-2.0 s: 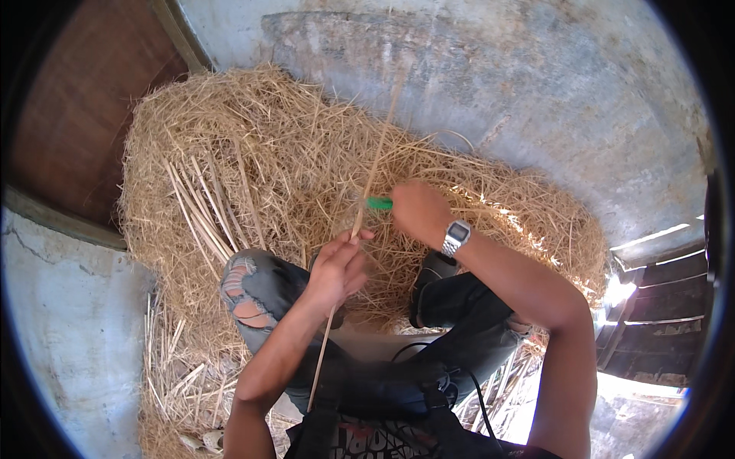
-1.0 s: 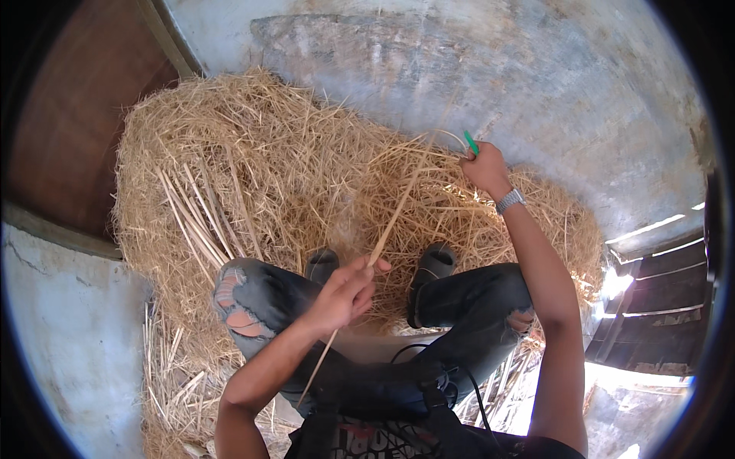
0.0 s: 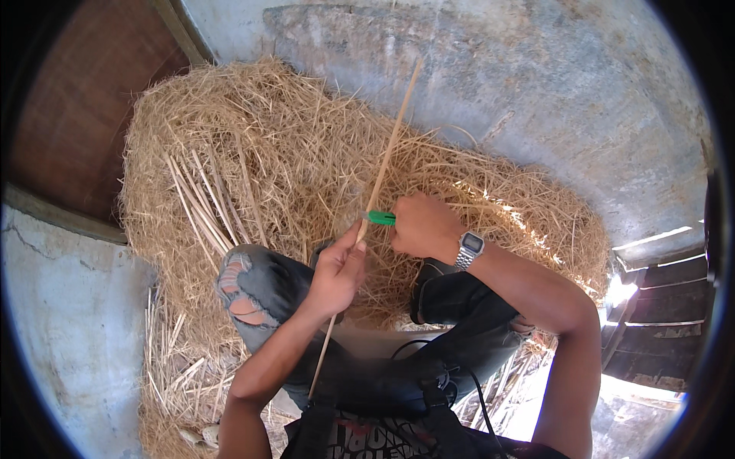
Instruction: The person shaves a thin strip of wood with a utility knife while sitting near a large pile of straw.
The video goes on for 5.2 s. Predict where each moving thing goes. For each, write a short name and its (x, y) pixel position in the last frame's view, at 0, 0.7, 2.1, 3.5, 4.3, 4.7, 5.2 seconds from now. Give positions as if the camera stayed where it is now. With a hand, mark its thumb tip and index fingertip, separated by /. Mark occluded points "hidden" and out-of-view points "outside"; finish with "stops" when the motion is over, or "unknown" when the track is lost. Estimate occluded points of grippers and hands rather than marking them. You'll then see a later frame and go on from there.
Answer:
thin wooden strip: (363, 229) (365, 240) (356, 232) (367, 235) (368, 251) (358, 244) (404, 259)
green utility knife: (386, 218) (414, 159) (381, 221) (441, 169) (422, 178) (398, 186) (515, 140)
left hand: (364, 245)/(365, 219) (360, 262)/(361, 234) (356, 255)/(353, 227) (359, 259)/(370, 233) (366, 271)/(367, 245) (356, 268)/(354, 241) (378, 293)/(383, 263)
right hand: (404, 234)/(411, 226) (429, 181)/(434, 177) (398, 231)/(405, 224) (444, 188)/(454, 187) (433, 197)/(439, 194) (414, 206)/(420, 200) (501, 145)/(504, 152)

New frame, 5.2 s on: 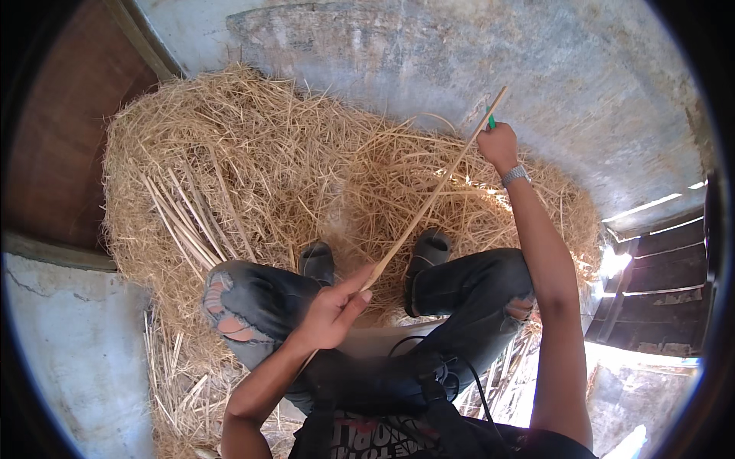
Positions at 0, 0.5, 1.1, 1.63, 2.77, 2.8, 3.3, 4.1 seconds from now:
thin wooden strip: (388, 257) (379, 253) (356, 258) (334, 248) (321, 246) (322, 245) (335, 253) (367, 276)
green utility knife: (491, 123) (469, 118) (415, 148) (392, 168) (353, 210) (354, 206) (393, 162) (448, 117)
left hand: (365, 294)/(367, 264) (361, 286)/(376, 277) (350, 270)/(374, 269) (340, 253)/(347, 236) (330, 251)/(334, 233) (330, 251)/(334, 233) (341, 260)/(347, 244) (367, 292)/(373, 281)
right hand: (478, 129)/(482, 136) (447, 106)/(442, 129) (393, 147)/(388, 172) (369, 181)/(387, 180) (371, 207)/(377, 204) (373, 204)/(379, 201) (406, 179)/(414, 173) (456, 130)/(463, 132)

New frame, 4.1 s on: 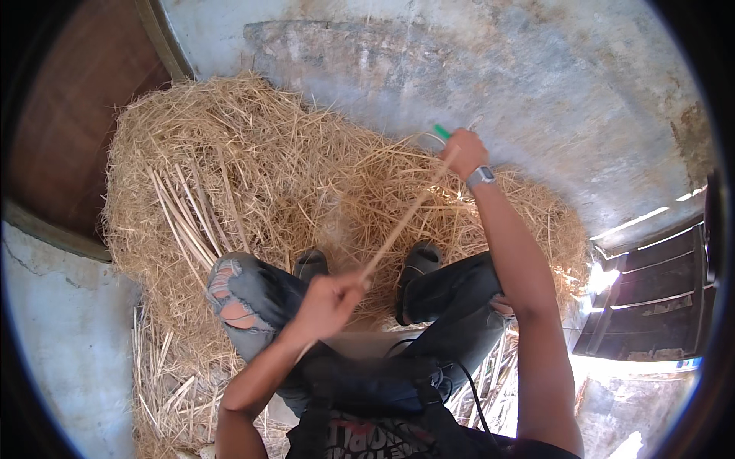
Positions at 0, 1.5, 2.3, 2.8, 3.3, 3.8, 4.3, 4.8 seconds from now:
thin wooden strip: (365, 273) (337, 264) (331, 252) (330, 255) (344, 270) (329, 260) (325, 258) (335, 266)
green utility knife: (443, 134) (395, 158) (360, 213) (351, 237) (445, 153) (404, 172) (345, 243) (464, 156)
left hand: (365, 288)/(370, 279) (339, 272)/(342, 261) (332, 258)/(340, 252) (334, 261)/(333, 250) (343, 276)/(351, 268) (325, 266)/(346, 265) (324, 263)/(336, 260) (338, 276)/(348, 268)
right hand: (450, 147)/(456, 149) (406, 175)/(413, 172) (377, 224)/(383, 219) (371, 244)/(378, 237) (449, 166)/(457, 169) (401, 189)/(416, 191) (366, 248)/(374, 243) (462, 169)/(470, 172)

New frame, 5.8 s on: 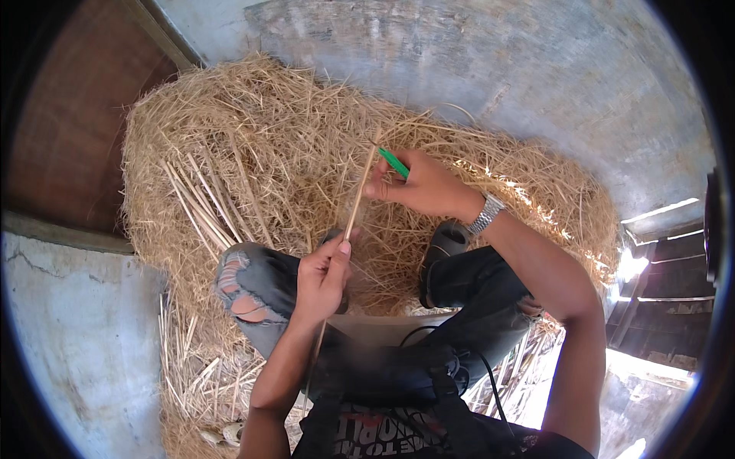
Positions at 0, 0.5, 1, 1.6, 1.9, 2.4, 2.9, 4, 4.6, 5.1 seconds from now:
thin wooden strip: (345, 243) (333, 240) (339, 246) (340, 256) (348, 254) (340, 255) (344, 253) (349, 252) (348, 259) (335, 251)
green utility knife: (396, 164) (357, 227) (415, 143) (387, 153) (452, 132) (364, 225) (450, 132) (410, 168) (413, 143) (360, 231)
left hand: (347, 245)/(356, 231) (340, 238)/(347, 233) (341, 240)/(357, 239) (346, 246)/(364, 252) (351, 242)/(374, 252) (340, 240)/(362, 250) (347, 242)/(367, 250) (353, 244)/(363, 242) (354, 250)/(362, 249) (339, 239)/(353, 243)
right hand: (367, 192)/(388, 194) (380, 224)/(383, 220) (423, 169)/(426, 165) (409, 163)/(413, 160) (461, 151)/(462, 148) (388, 222)/(392, 218) (456, 153)/(461, 151) (421, 187)/(423, 181) (426, 167)/(430, 164) (382, 231)/(383, 227)

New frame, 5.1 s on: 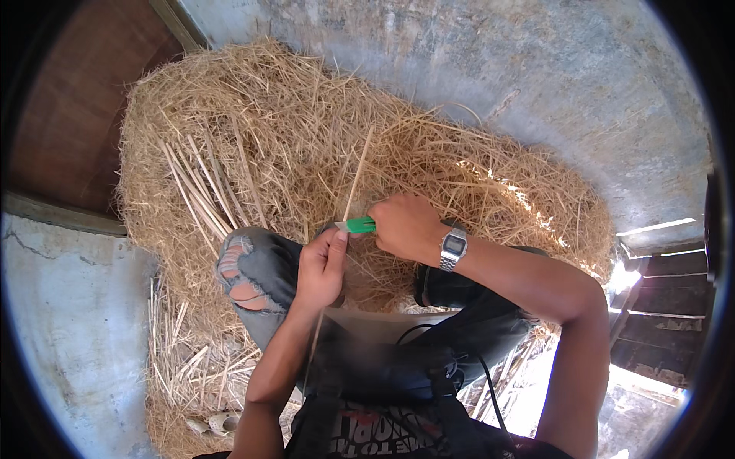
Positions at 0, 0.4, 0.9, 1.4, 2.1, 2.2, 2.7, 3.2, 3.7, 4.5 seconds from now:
thin wooden strip: (338, 243) (358, 254) (345, 246) (342, 247) (338, 245) (338, 246) (357, 255) (339, 245) (345, 249) (362, 249)
green utility knife: (363, 225) (438, 119) (393, 203) (399, 178) (378, 210) (374, 214) (453, 116) (390, 200) (405, 178) (406, 183)
left hand: (342, 231)/(356, 236) (359, 244)/(370, 248) (347, 233)/(364, 240) (345, 233)/(364, 242) (347, 230)/(358, 228) (348, 232)/(358, 230) (363, 248)/(375, 247) (344, 233)/(360, 234) (343, 233)/(367, 244) (363, 249)/(382, 246)
right hand: (386, 226)/(386, 222) (444, 145)/(447, 142) (402, 208)/(363, 168) (406, 187)/(366, 143) (388, 218)/(394, 212) (389, 223)/(395, 219) (448, 132)/(452, 132) (404, 205)/(361, 162) (412, 187)/(370, 144) (413, 179)/(393, 167)

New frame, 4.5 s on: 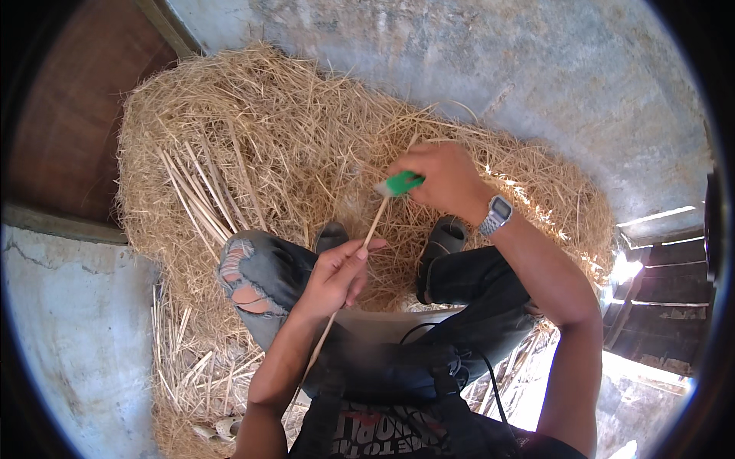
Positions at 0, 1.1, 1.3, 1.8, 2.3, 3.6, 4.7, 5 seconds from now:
thin wooden strip: (362, 249) (349, 219) (347, 220) (346, 227) (357, 229) (360, 230) (360, 233) (363, 241)
green utility knife: (404, 182) (367, 221) (366, 214) (365, 214) (464, 101) (425, 142) (416, 145) (429, 125)
left hand: (363, 249)/(382, 246) (350, 235)/(360, 220) (349, 235)/(356, 218) (348, 241)/(355, 224) (356, 248)/(366, 231) (359, 243)/(370, 232) (360, 251)/(361, 231) (364, 256)/(366, 236)
right hand: (411, 178)/(391, 167) (392, 232)/(395, 223) (388, 219)/(394, 211) (387, 222)/(393, 215) (459, 121)/(466, 130) (424, 153)/(396, 119) (426, 163)/(430, 162) (439, 144)/(445, 143)

